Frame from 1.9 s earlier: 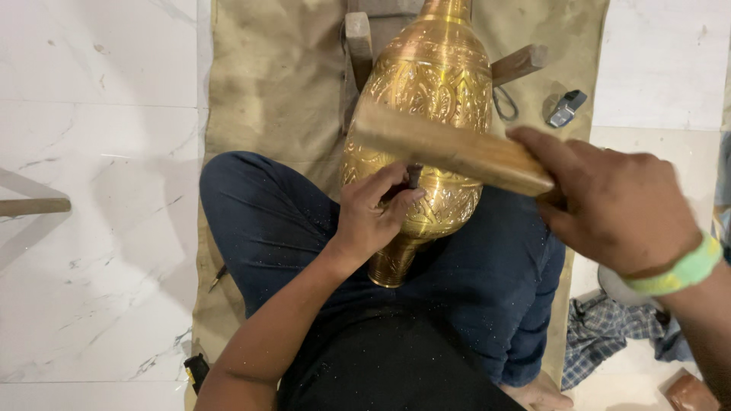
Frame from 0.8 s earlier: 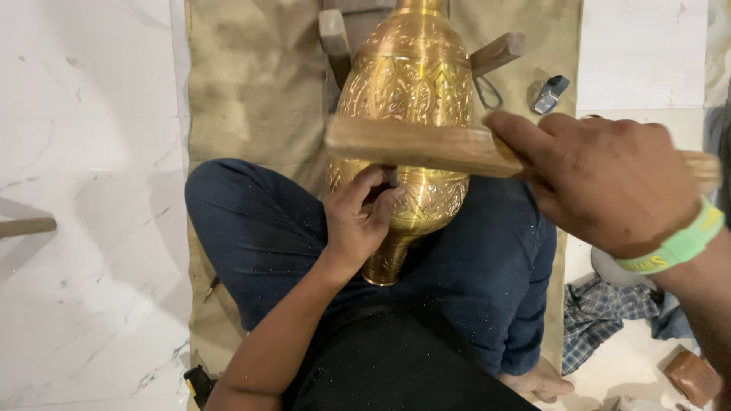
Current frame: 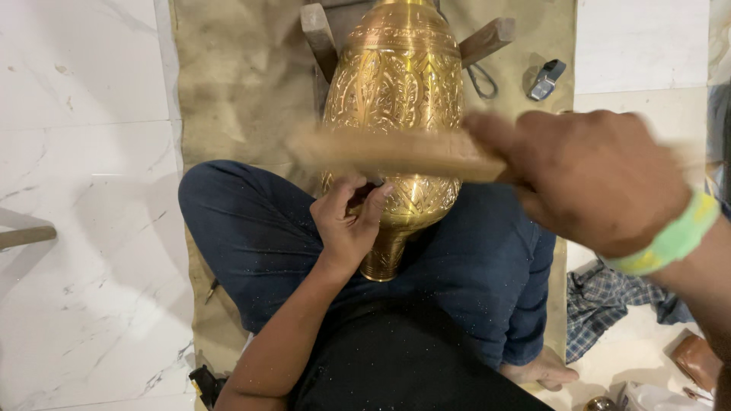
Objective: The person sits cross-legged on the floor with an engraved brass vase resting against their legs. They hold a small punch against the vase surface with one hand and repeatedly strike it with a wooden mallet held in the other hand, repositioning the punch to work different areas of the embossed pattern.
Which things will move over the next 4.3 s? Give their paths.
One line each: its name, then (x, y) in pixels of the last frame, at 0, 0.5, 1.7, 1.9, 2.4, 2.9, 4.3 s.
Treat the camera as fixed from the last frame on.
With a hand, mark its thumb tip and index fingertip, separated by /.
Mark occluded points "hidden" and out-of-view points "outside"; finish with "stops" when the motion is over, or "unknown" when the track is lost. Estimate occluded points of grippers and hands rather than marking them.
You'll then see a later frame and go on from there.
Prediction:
wooden mallet stick: (480, 156) (490, 156) (488, 156) (493, 162) (521, 123) (522, 160) (507, 179)
small dark metal punch: (376, 182) (376, 184) (376, 185) (376, 188) (334, 180) (398, 185) (397, 184)
left hand: (389, 186)/(370, 181) (388, 187)/(373, 177) (389, 189)/(375, 183) (387, 191)/(373, 179) (356, 191)/(344, 178) (399, 204)/(399, 183) (400, 200)/(397, 174)
right hand: (503, 176)/(476, 118) (504, 162)/(473, 111) (503, 163)/(468, 117) (495, 156)/(459, 104) (513, 191)/(535, 138) (497, 222)/(531, 183) (542, 217)/(548, 163)

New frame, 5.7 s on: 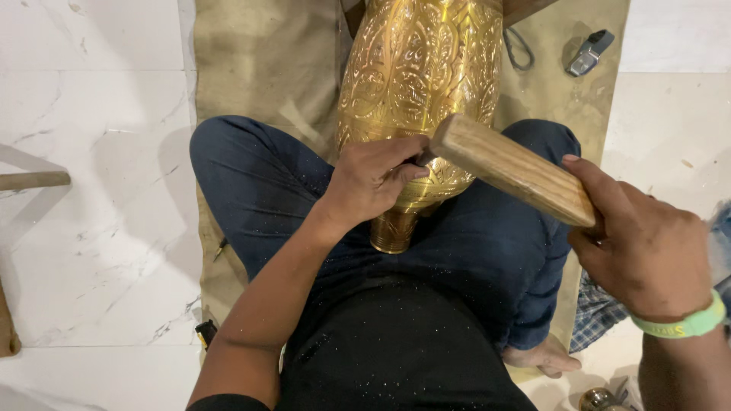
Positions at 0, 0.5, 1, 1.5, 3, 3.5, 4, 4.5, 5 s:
wooden mallet stick: (531, 180) (557, 113) (554, 118) (535, 151) (521, 150) (599, 158) (502, 122) (515, 153) (492, 140)
small dark metal punch: (424, 158) (408, 145) (409, 149) (411, 149) (420, 153) (375, 151) (387, 159) (392, 160) (397, 162)
left hand: (424, 170)/(427, 140) (414, 159)/(408, 130) (420, 162)/(407, 139) (420, 161)/(409, 138) (427, 168)/(418, 141) (397, 165)/(379, 148) (404, 168)/(385, 147) (406, 167)/(395, 157) (408, 165)/(396, 158)
right hand: (573, 231)/(574, 169) (546, 179)/(588, 129) (575, 172)/(581, 94) (592, 197)/(576, 125) (557, 189)/(555, 110) (510, 200)/(542, 172) (522, 170)/(533, 92) (575, 178)/(543, 134) (536, 177)/(499, 89)

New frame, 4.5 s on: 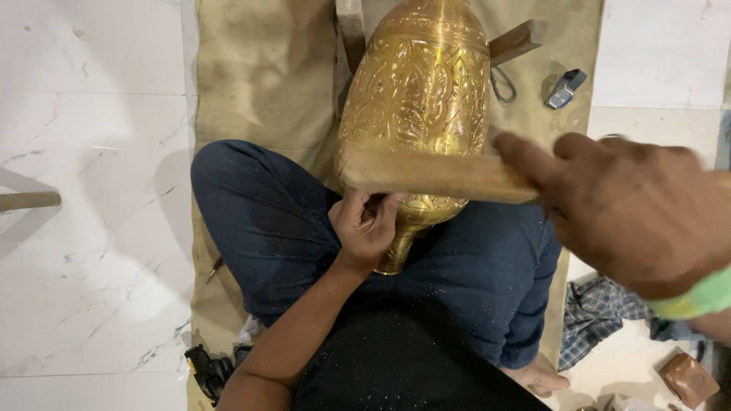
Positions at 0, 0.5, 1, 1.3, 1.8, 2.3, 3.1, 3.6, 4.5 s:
wooden mallet stick: (503, 179) (484, 168) (503, 173) (490, 151) (508, 181) (517, 176) (498, 171) (489, 181) (531, 181)
small dark metal punch: (388, 185) (393, 186) (396, 187) (390, 184) (403, 187) (324, 79) (332, 85) (297, 96) (422, 153)
left hand: (401, 191)/(391, 181) (403, 189)/(391, 182) (405, 188)/(392, 190) (404, 189)/(387, 174) (411, 193)/(400, 182) (340, 69)/(346, 64) (344, 77)/(358, 65) (316, 89)/(319, 80) (417, 176)/(422, 139)
right hand: (558, 203)/(528, 162) (524, 203)/(490, 123) (549, 197)/(515, 136) (529, 203)/(507, 107) (550, 215)/(531, 139) (477, 205)/(498, 157) (468, 190)/(474, 144) (464, 189)/(470, 149) (486, 218)/(513, 200)

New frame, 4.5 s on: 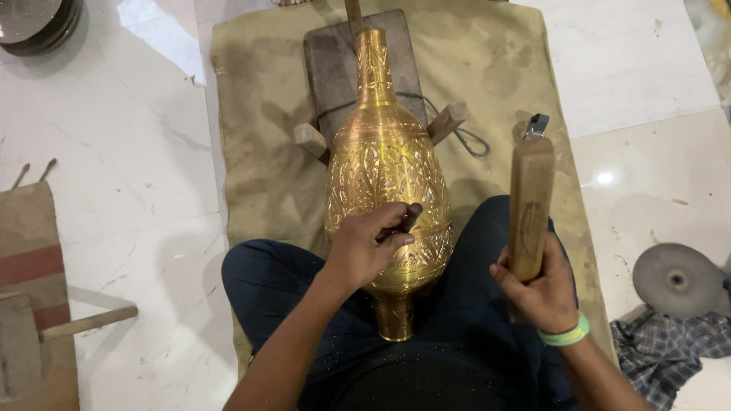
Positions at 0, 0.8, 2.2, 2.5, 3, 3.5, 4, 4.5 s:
wooden mallet stick: (529, 223) (482, 182) (461, 220) (487, 242) (464, 243) (474, 226) (481, 243) (458, 246)
small dark metal punch: (410, 219) (391, 228) (384, 243) (379, 253) (372, 269) (374, 258) (385, 260) hidden
left hand: (411, 241)/(407, 207) (402, 242)/(390, 219) (398, 253)/(381, 234) (391, 258)/(377, 257) (391, 255)/(379, 249) (390, 264)/(372, 250) (395, 262)/(381, 251) (391, 262)/(369, 251)
right hand: (496, 266)/(517, 244) (527, 243)/(504, 190) (529, 253)/(498, 201) (509, 255)/(464, 204) (531, 259)/(484, 205) (525, 270)/(504, 209) (513, 270)/(475, 206) (513, 266)/(464, 211)

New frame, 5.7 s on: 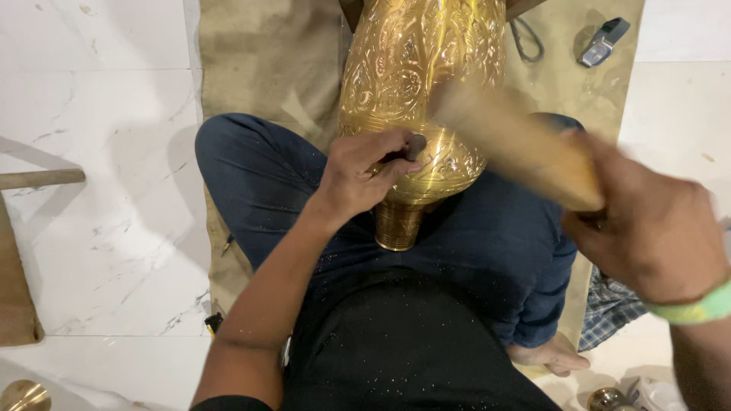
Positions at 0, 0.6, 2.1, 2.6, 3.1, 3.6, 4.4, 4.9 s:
wooden mallet stick: (531, 154) (612, 203) (560, 188) (553, 161) (506, 75) (487, 51) (526, 97) (593, 155)
small dark metal punch: (413, 148) (439, 164) (430, 148) (429, 140) (382, 100) (386, 107) (409, 120) (345, 132)
left hand: (416, 165)/(412, 141) (412, 165)/(442, 146) (412, 158)/(438, 134) (414, 156)/(425, 126) (399, 126)/(382, 82) (398, 132)/(385, 91) (400, 139)/(410, 105) (361, 148)/(345, 120)
right hand: (558, 204)/(571, 131) (533, 237)/(580, 185) (542, 201)/(581, 152) (544, 190)/(583, 128) (538, 133)/(550, 57) (555, 116)/(532, 25) (557, 163)/(551, 86) (517, 189)/(560, 162)

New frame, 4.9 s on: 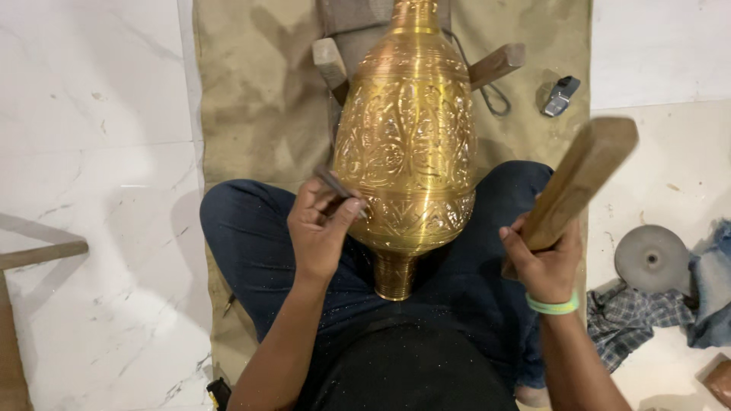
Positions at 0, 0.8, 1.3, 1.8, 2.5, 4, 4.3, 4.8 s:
wooden mallet stick: (569, 194) (579, 146) (499, 169) (504, 170) (495, 167) (495, 147) (485, 176) (477, 159)
small dark metal punch: (339, 188) (436, 176) (414, 175) (412, 176) (413, 176) (424, 183) (413, 184) (404, 179)
left hand: (355, 202)/(339, 177) (429, 200)/(438, 157) (421, 197)/(413, 162) (420, 196)/(413, 162) (416, 197)/(412, 164) (419, 203)/(425, 168) (416, 202)/(416, 175) (410, 199)/(404, 167)
right hand: (505, 229)/(541, 202) (514, 215)/(534, 187) (530, 205)/(520, 142) (539, 209)/(524, 145) (521, 202)/(512, 139) (509, 210)/(517, 146) (515, 209)/(513, 139) (511, 199)/(501, 129)

